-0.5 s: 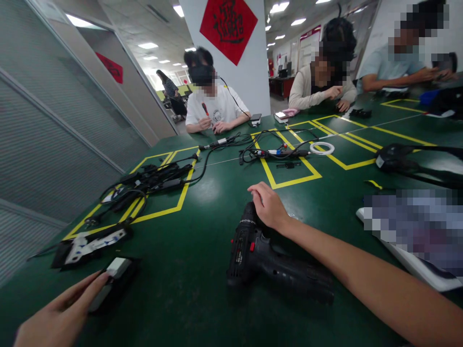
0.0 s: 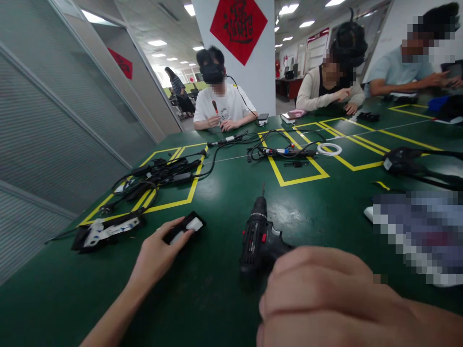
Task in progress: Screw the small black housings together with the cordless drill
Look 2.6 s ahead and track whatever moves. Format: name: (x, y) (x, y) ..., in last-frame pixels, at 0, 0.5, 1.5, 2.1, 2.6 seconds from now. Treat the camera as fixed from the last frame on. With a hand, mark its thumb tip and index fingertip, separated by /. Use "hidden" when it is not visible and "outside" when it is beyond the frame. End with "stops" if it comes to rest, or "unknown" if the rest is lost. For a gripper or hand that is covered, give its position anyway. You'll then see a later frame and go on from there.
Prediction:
black cordless drill: (266, 246) (266, 246) (285, 213) (307, 219) (306, 219)
small black housing with white label: (185, 228) (247, 188) (251, 184) stops
left hand: (190, 231)/(185, 219) (251, 191)/(249, 179) (253, 189)/(255, 184) stops

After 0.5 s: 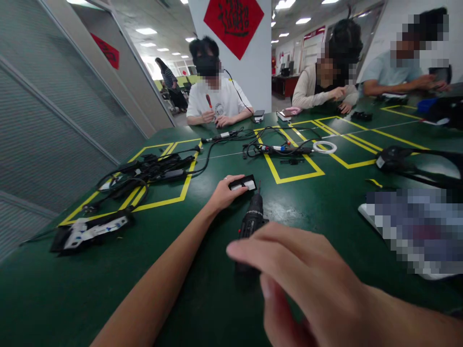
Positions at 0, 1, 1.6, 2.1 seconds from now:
black cordless drill: (252, 224) (283, 213) (306, 219) (305, 219)

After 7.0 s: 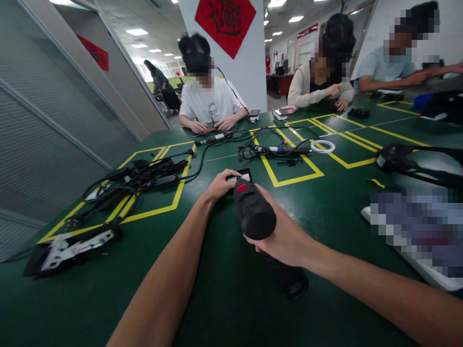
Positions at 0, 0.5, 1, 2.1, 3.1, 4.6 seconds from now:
black cordless drill: (260, 222) (280, 222) (280, 221) stops
right hand: (244, 236)/(251, 185) (259, 240)/(253, 212) (260, 239)/(254, 216) (261, 238)/(254, 208) (261, 238)/(255, 214) (262, 236)/(256, 210)

